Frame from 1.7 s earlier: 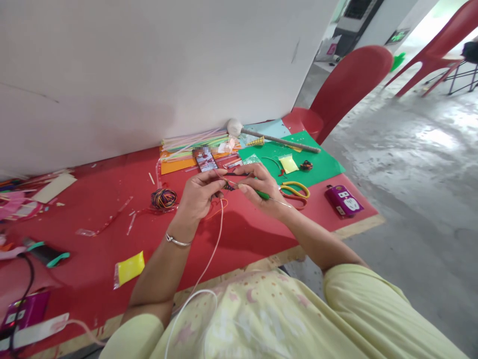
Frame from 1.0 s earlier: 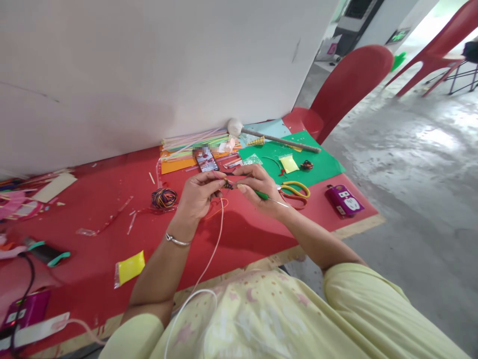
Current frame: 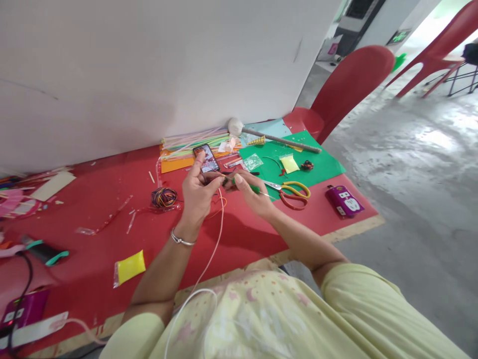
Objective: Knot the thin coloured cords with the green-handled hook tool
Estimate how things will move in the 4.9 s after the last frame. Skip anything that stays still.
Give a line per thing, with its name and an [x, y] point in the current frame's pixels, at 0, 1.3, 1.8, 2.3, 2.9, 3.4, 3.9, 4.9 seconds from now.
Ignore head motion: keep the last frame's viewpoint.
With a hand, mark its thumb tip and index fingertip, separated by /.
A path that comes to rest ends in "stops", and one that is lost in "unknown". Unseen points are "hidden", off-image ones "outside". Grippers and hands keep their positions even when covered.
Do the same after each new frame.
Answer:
green-handled hook tool: [253, 188] [257, 197] [269, 192] [268, 192] [262, 197] [258, 199] [255, 193] [251, 192]
thin coloured cords: [226, 182] [222, 192] [224, 197] [224, 196] [225, 191] [229, 188] [231, 184] [217, 191]
left hand: [226, 177]/[206, 149] [223, 187]/[225, 167] [223, 193]/[231, 169] [222, 191]/[231, 169] [225, 185]/[226, 160] [227, 186]/[227, 166] [231, 182]/[214, 150] [218, 183]/[218, 158]
right hand: [236, 178]/[227, 186] [239, 203]/[231, 189] [248, 194]/[236, 197] [246, 194]/[234, 195] [243, 196]/[232, 189] [240, 195]/[231, 186] [238, 186]/[231, 183] [235, 202]/[226, 186]

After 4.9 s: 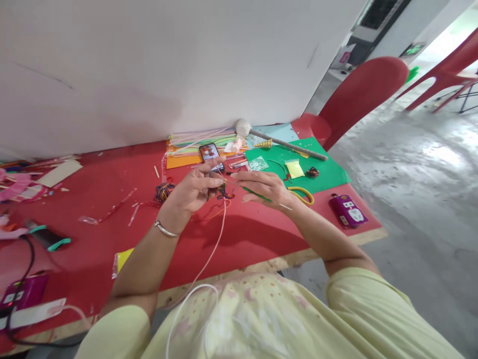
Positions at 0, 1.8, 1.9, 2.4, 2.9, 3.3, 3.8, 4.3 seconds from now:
green-handled hook tool: [258, 194] [250, 179] [251, 179] [259, 177] [258, 181] [266, 182] [264, 182] [254, 181]
thin coloured cords: [223, 190] [226, 178] [227, 178] [229, 183] [232, 187] [230, 191] [237, 191] [228, 182]
left hand: [225, 183]/[227, 158] [231, 176]/[212, 147] [230, 177]/[214, 148] [232, 179]/[228, 155] [233, 180]/[227, 153] [232, 185]/[233, 159] [240, 185]/[239, 164] [232, 175]/[218, 151]
right hand: [240, 202]/[233, 186] [251, 168]/[233, 178] [253, 168]/[235, 178] [257, 168]/[241, 180] [256, 175]/[238, 184] [256, 183]/[244, 186] [255, 176]/[245, 188] [239, 170]/[231, 183]

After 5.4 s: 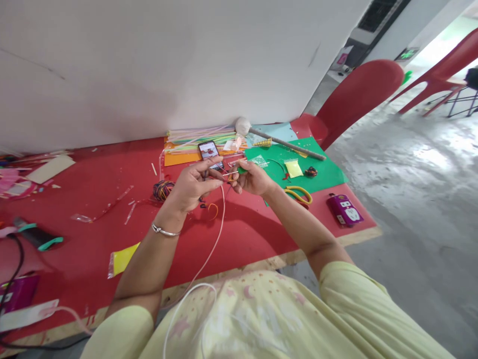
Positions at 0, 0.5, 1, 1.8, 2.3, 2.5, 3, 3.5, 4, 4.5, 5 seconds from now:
right hand: [235, 158]/[235, 172] [236, 161]/[236, 176] [237, 163]/[236, 178] [236, 166]/[237, 181] stops

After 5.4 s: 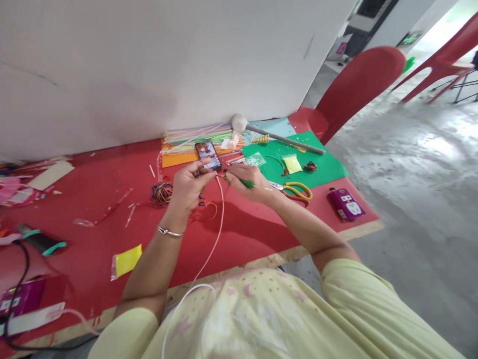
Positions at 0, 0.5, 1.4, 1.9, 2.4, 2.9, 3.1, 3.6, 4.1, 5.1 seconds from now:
green-handled hook tool: [245, 182] [236, 190] [242, 175] [244, 176] [241, 175] [243, 173] [242, 174] [237, 183] [238, 184] [264, 180]
thin coloured cords: [221, 177] [218, 176] [223, 182] [221, 182] [221, 181] [222, 180] [220, 181] [219, 182] [217, 180] [226, 185]
left hand: [218, 174]/[212, 161] [217, 177]/[216, 161] [224, 177]/[222, 161] [224, 172]/[216, 151] [224, 171]/[214, 152] [221, 171]/[213, 150] [222, 174]/[215, 154] [220, 171]/[217, 154] [217, 174]/[217, 157] [224, 181]/[225, 168]
right hand: [228, 176]/[228, 186] [221, 193]/[217, 179] [241, 159]/[229, 181] [240, 165]/[227, 177] [236, 165]/[226, 174] [239, 160]/[226, 174] [236, 163]/[225, 175] [231, 180]/[221, 177] [233, 189]/[220, 180] [245, 181]/[236, 186]

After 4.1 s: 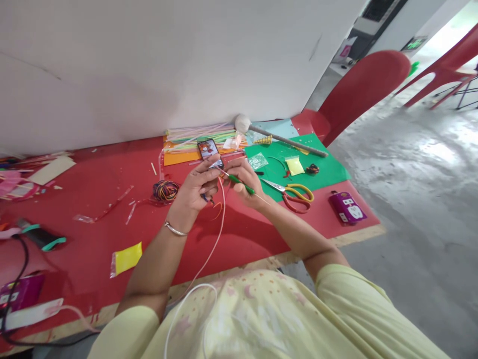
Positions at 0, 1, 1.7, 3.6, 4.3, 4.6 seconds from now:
green-handled hook tool: [241, 184] [268, 181] [253, 184] [252, 185] [274, 182] [254, 181]
thin coloured cords: [220, 179] [230, 185] [225, 186] [227, 188] [224, 197] [231, 186]
left hand: [221, 174]/[221, 157] [227, 180]/[228, 168] [223, 180]/[226, 166] [234, 175]/[230, 166] [227, 194]/[229, 189] [234, 177]/[234, 170]
right hand: [236, 189]/[224, 179] [249, 182]/[240, 187] [247, 181]/[233, 181] [248, 176]/[230, 177] [253, 189]/[246, 192] [247, 173]/[227, 175]

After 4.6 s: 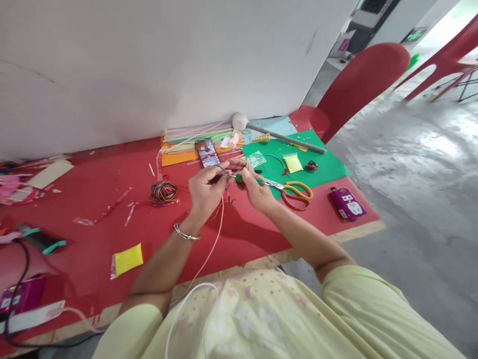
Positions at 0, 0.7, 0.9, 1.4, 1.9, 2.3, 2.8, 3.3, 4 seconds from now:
green-handled hook tool: [249, 179] [242, 184] [247, 172] [251, 167] [252, 167] [251, 168] [252, 168] [253, 170] [254, 172]
left hand: [230, 176]/[229, 169] [225, 171]/[221, 163] [225, 182]/[222, 176] [222, 180]/[222, 179] [220, 179]/[220, 181] [219, 179]/[218, 182] [220, 178]/[219, 181] stops
right hand: [242, 171]/[222, 174] [230, 177]/[225, 180] [236, 163]/[232, 180] [237, 159]/[238, 175] [237, 162]/[238, 177] [234, 165]/[239, 180] [236, 160]/[240, 178] [237, 164]/[241, 179] [237, 163]/[245, 181]

